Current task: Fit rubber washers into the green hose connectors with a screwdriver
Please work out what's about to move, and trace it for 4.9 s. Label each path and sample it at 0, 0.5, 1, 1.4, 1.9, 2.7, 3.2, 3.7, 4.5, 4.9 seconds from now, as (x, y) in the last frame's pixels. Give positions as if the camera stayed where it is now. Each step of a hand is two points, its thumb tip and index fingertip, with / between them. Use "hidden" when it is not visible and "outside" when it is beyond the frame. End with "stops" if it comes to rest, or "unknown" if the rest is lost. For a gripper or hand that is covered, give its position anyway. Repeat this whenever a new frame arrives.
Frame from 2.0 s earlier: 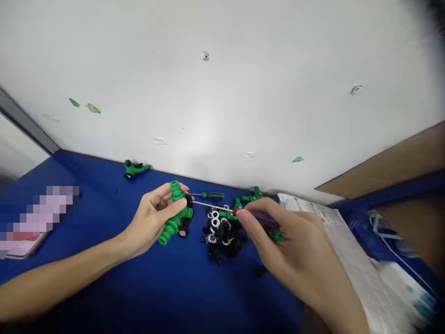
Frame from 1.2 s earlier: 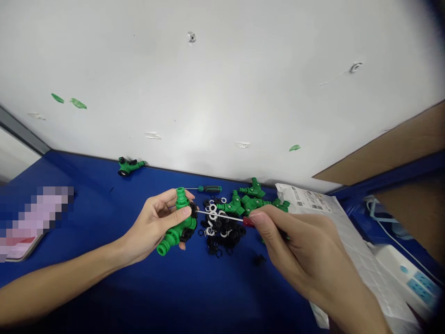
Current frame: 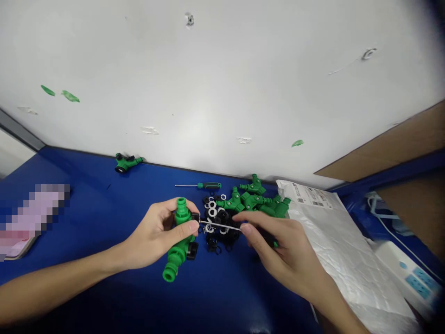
green Y-shaped hose connector: (181, 238) (188, 245) (189, 244) (188, 241) (190, 251) stops
red and purple screwdriver: (243, 230) (232, 233) (219, 239) (211, 238) (226, 216) (217, 230) (220, 229) (223, 231) (232, 226) (229, 243)
black valve knob: (195, 219) (203, 226) (203, 226) (205, 227) (210, 222) (200, 229) (203, 232) (205, 230) (215, 222) (223, 225)
black valve knob: (192, 250) (198, 257) (200, 254) hidden hidden hidden hidden hidden hidden hidden
left hand: (201, 220)/(197, 216) (210, 230)/(206, 221) (207, 232)/(205, 224) (208, 221)/(201, 211) (201, 276)/(214, 215) (204, 236)/(209, 233) (204, 239)/(209, 229) (207, 237)/(211, 226) (223, 233)/(220, 220) (236, 217)/(213, 236)
right hand: (240, 224)/(236, 226) (215, 228)/(215, 241) (211, 234)/(214, 247) (210, 233)/(211, 245) (218, 223)/(219, 233) (206, 230)/(208, 242) (207, 229)/(210, 239) (211, 230)/(212, 241) (220, 221)/(220, 233) (228, 233)/(225, 238)

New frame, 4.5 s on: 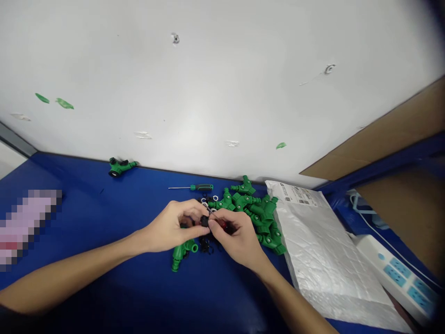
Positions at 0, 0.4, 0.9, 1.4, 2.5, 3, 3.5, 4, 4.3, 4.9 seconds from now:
green Y-shaped hose connector: (181, 250) (181, 250) (181, 250) (179, 246) (174, 206) (176, 206) (173, 196) (173, 204) (171, 202) (167, 201)
red and purple screwdriver: (220, 224) (219, 241) (229, 220) (231, 208) (235, 221) (229, 222) (242, 216) (241, 223) (238, 216) (233, 217)
black valve knob: hidden hidden hidden (187, 259) (177, 217) (180, 211) (175, 207) (179, 209) (177, 206) (175, 206)
left hand: (211, 230)/(209, 218) (225, 215)/(203, 234) (207, 219)/(205, 222) (191, 234)/(193, 237) (188, 185)/(193, 188) (188, 187)/(190, 190) (150, 229)/(200, 165) (179, 182)/(199, 199) (188, 183)/(183, 211) (188, 188)/(184, 217)
right hand: (209, 219)/(209, 231) (218, 231)/(215, 236) (222, 218)/(224, 227) (235, 208)/(225, 210) (234, 213)/(233, 217) (227, 226)/(225, 226) (239, 197)/(258, 236) (240, 213)/(240, 216) (232, 216)/(236, 207) (234, 208)/(229, 216)

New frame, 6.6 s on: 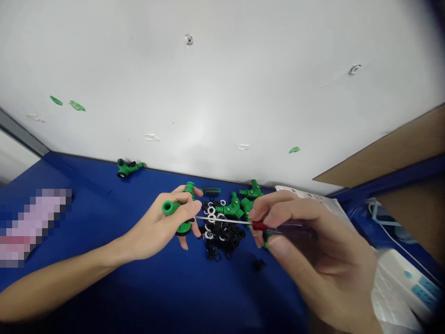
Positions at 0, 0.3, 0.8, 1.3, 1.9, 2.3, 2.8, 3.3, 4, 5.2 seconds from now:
green Y-shaped hose connector: (181, 212) (183, 214) (189, 217) (192, 215) (186, 217) stops
red and purple screwdriver: (259, 225) (267, 213) (236, 242) (235, 239) (231, 244) (235, 243) (238, 235) (242, 236) (239, 237) (238, 232)
black valve knob: (191, 220) (195, 220) (202, 220) (208, 219) (207, 229) (208, 229) (211, 227) (213, 222) stops
left hand: (205, 200)/(200, 231) (209, 206)/(194, 234) (215, 216)/(200, 240) (219, 226)/(213, 224) (218, 213)/(208, 231) (218, 216)/(207, 230) (217, 219)/(215, 225) (220, 225)/(211, 238) (214, 228)/(208, 233) (217, 229)/(209, 238)
right hand: (259, 227)/(265, 226) (287, 207)/(281, 195) (206, 231)/(199, 244) (216, 223)/(214, 233) (217, 226)/(210, 235) (218, 229)/(211, 232) (217, 222)/(213, 233) (221, 225)/(219, 234) (222, 228)/(214, 228) (218, 225)/(214, 230)

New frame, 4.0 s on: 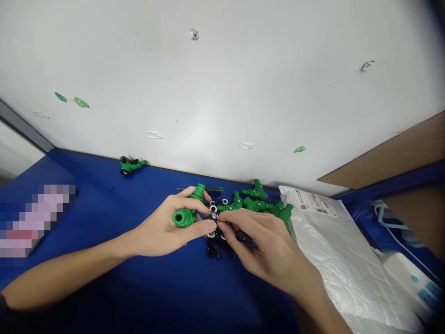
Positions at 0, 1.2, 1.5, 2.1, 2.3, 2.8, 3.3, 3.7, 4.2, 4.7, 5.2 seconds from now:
green Y-shaped hose connector: (189, 213) (188, 214) (188, 216) (194, 218) (196, 217) (199, 210) (210, 207) (204, 206) (191, 201) (190, 197) (173, 187)
red and purple screwdriver: (242, 237) (242, 230) (249, 234) (237, 218) (234, 223) (226, 245) (264, 230) hidden (339, 219) (277, 222) (276, 267)
white plastic washer: hidden hidden hidden hidden hidden hidden (217, 229) (210, 206) (202, 196) (200, 198) (177, 179)
left hand: (217, 226)/(211, 231) (220, 228)/(212, 237) (219, 211)/(212, 226) (212, 236)/(211, 228) (215, 230)/(214, 217) (197, 181)/(210, 196) (211, 213)/(209, 230) (204, 193)/(210, 204) (197, 185)/(190, 167) (207, 211)/(205, 198) (187, 192)/(190, 182)
right hand: (224, 227)/(217, 226) (221, 223)/(216, 229) (235, 222)/(222, 221) (230, 222)/(228, 224) (218, 227)/(215, 221) (192, 243)/(199, 216) (214, 217)/(218, 218) (260, 194)/(241, 202) (316, 188)/(282, 202) (255, 214)/(259, 225) (254, 243)/(259, 246)

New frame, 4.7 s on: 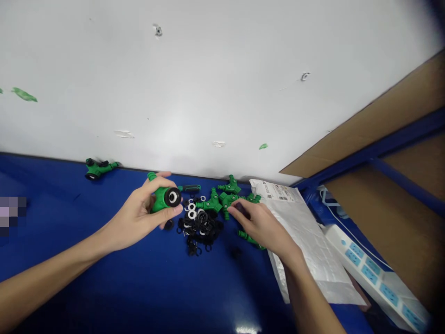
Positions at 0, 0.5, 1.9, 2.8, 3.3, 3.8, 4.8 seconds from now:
green Y-shaped hose connector: (163, 197) (143, 188) (135, 183) (150, 196) (152, 206) (156, 220) (148, 219)
red and purple screwdriver: (243, 212) (245, 250) (229, 236) stops
green and black screwdriver: (185, 188) (185, 188) (202, 166) (211, 195) (215, 217) (210, 207) (203, 192)
white plastic washer: (173, 197) (148, 179) (152, 176) (161, 195) (164, 206) (167, 220) (168, 213)
left hand: (180, 208)/(178, 196) (158, 192)/(161, 182) (152, 186)/(143, 188) (167, 196)/(153, 199) (167, 207)/(155, 210) (167, 216)/(156, 222) (173, 233)/(155, 229)
right hand: (227, 206)/(232, 216) (229, 233)/(233, 235) (215, 166)/(214, 164) (232, 189)/(234, 185) (229, 226)/(228, 211) unknown

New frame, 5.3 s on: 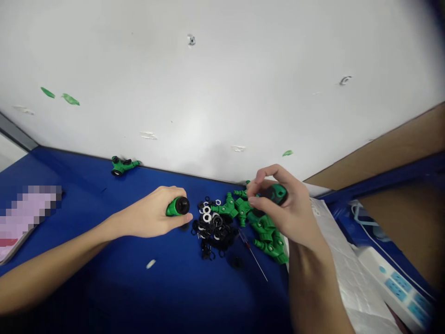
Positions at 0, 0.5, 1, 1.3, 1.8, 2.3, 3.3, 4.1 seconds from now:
green Y-shaped hose connector: (177, 207) (158, 170) (148, 164) (157, 174) (166, 186) (178, 211) (181, 256) (183, 239)
green and black screwdriver: (276, 194) (148, 268) (174, 263) (190, 260) (199, 255) (204, 219) (213, 232) (229, 241)
white plastic washer: (151, 263) (76, 266) hidden hidden hidden (179, 255) hidden hidden
left hand: (193, 215)/(181, 216) (175, 177)/(163, 180) (166, 172)/(154, 175) (174, 181)/(160, 184) (177, 195)/(172, 191) (187, 214)/(187, 212) (204, 260)/(193, 261) (194, 250)/(180, 249)
right hand: (248, 198)/(255, 189) (67, 310)/(83, 269) unknown

